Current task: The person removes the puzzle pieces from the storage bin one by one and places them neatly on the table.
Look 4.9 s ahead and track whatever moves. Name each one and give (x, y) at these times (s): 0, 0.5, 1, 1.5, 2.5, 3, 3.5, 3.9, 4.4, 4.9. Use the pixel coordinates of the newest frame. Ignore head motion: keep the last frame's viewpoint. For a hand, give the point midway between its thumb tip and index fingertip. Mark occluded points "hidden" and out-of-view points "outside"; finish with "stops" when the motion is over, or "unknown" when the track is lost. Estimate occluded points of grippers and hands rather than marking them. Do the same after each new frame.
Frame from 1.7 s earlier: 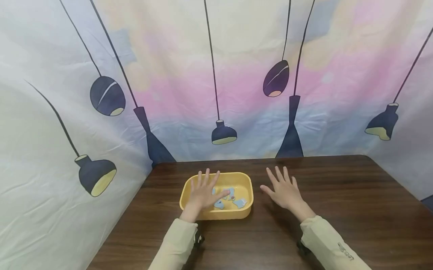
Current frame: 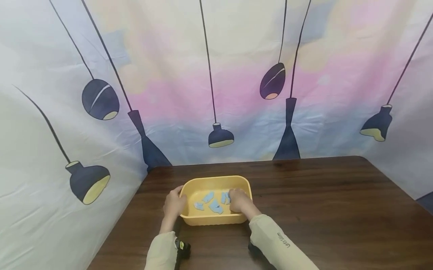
light blue puzzle piece with pink end: hidden hidden hidden hidden (229, 192) (256, 191) (264, 202) stops
right hand: (226, 205) (224, 205) (224, 204) (225, 204) (220, 196) (245, 183) (254, 196) (253, 196) (240, 182) (213, 199)

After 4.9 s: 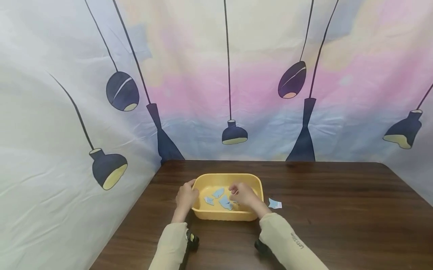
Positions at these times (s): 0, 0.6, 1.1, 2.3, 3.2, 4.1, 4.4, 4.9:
large light blue puzzle piece with dark spot: (225, 202) (224, 201) (226, 204) (278, 189) (289, 204) stops
right hand: (225, 195) (219, 203) (219, 198) (278, 183) (289, 197) (219, 194) (204, 198) (202, 199)

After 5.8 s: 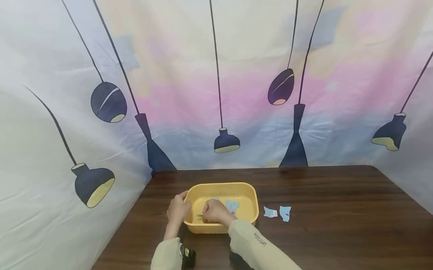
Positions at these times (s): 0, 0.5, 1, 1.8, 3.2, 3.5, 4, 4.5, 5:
small light blue puzzle piece: (202, 214) (208, 209) (245, 182) (296, 207) (298, 212) stops
right hand: (196, 219) (202, 216) (238, 189) (292, 211) (233, 194) (226, 194) (224, 204) (225, 207) (217, 205)

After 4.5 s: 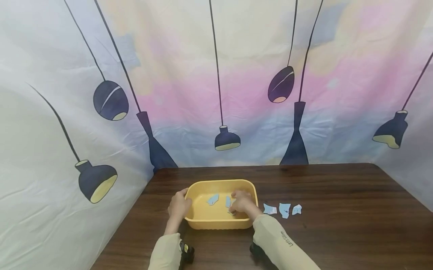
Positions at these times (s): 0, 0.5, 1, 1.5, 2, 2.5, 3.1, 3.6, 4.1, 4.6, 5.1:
light blue puzzle piece with red mark: (233, 208) (227, 208) (230, 200) (280, 194) (306, 206) (306, 208) stops
right hand: (225, 204) (216, 202) (223, 196) (273, 191) (299, 204) (303, 204) (298, 200) (269, 190) (236, 192) (222, 194) (224, 196)

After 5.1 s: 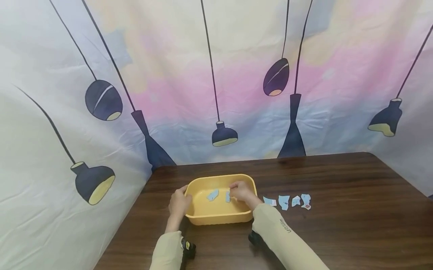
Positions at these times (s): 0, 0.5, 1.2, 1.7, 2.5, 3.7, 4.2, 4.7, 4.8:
narrow light blue puzzle piece: (228, 197) (227, 196) (227, 195) (231, 186) (302, 190) (315, 202) stops
right hand: (224, 192) (221, 196) (221, 198) (225, 189) (298, 192) (295, 187) (246, 180) (215, 192) (211, 192)

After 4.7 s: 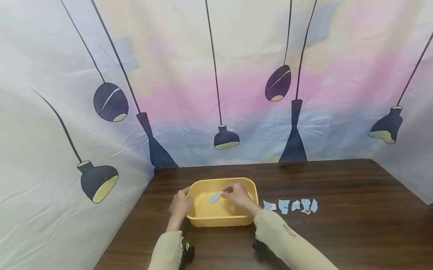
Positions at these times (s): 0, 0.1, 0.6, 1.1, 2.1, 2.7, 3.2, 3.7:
elongated light blue puzzle piece: (214, 198) (214, 198) (214, 198) (213, 200) (215, 198) (217, 194) (256, 190) (306, 192)
right hand: (216, 194) (212, 194) (201, 195) (205, 198) (207, 201) (208, 194) (247, 189) (302, 190)

